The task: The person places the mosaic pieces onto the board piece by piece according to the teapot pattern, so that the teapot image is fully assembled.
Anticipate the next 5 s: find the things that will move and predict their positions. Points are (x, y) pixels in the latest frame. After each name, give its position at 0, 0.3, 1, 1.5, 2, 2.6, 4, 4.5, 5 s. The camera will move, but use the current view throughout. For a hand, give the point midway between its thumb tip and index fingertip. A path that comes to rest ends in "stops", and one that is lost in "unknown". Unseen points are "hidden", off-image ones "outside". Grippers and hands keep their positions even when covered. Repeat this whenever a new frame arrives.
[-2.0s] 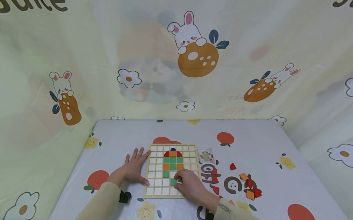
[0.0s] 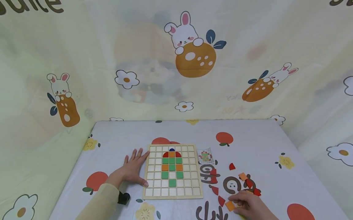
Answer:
orange square tile: (230, 205) (230, 205) (219, 197) (197, 190) (187, 184) (181, 183) stops
right hand: (234, 201) (234, 202) (223, 193) (202, 187) (192, 183) (188, 182) (186, 181) (204, 180) (236, 186)

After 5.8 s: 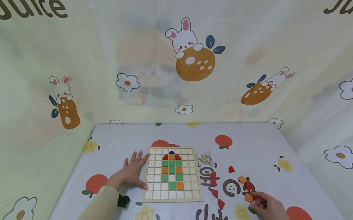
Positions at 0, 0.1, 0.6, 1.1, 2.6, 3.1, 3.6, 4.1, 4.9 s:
orange square tile: (249, 198) (249, 198) (247, 199) (222, 190) (169, 184) (166, 186) stops
right hand: (253, 197) (253, 197) (250, 198) (227, 188) (176, 183) (173, 184) (172, 184) (172, 184) (203, 174)

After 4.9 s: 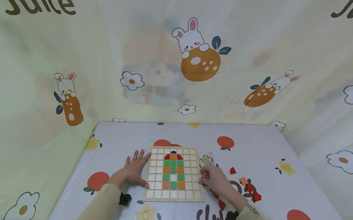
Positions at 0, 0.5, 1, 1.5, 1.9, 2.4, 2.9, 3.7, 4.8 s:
orange square tile: (243, 181) (243, 181) (243, 181) (244, 181) (242, 180) (241, 178) (227, 176) (196, 176) (177, 176)
right hand: (204, 174) (233, 171) (249, 175) (248, 177) (247, 177) (246, 176) (233, 175) (202, 175) (184, 175)

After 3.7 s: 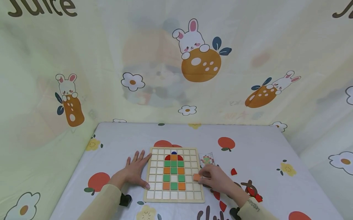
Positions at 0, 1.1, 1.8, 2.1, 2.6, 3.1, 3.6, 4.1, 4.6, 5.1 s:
orange square tile: (197, 177) (178, 177) (175, 178) stops
right hand: (203, 176) (185, 175) (181, 177) (181, 177) (181, 177) (194, 172) (222, 169) (239, 167) (236, 171) (234, 172)

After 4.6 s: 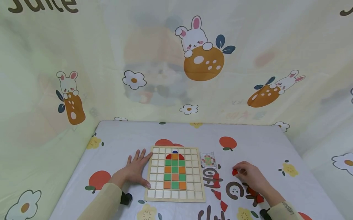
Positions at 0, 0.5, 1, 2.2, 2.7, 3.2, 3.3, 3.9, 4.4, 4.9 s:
red quarter-circle tile: (234, 172) (234, 174) (233, 177) (200, 164) (191, 163) (189, 164) stops
right hand: (238, 170) (235, 172) (236, 175) (205, 163) (195, 162) (193, 162) (193, 162) (195, 163) (204, 161) (220, 168)

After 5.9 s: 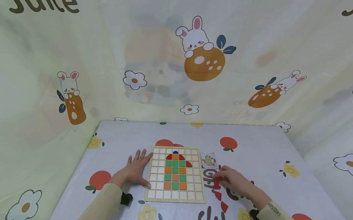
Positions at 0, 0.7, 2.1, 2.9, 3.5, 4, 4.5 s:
red quarter-circle tile: (218, 179) (220, 182) (197, 171) stops
right hand: (220, 179) (223, 181) (201, 170) (203, 172) (203, 171) (204, 170) (214, 176)

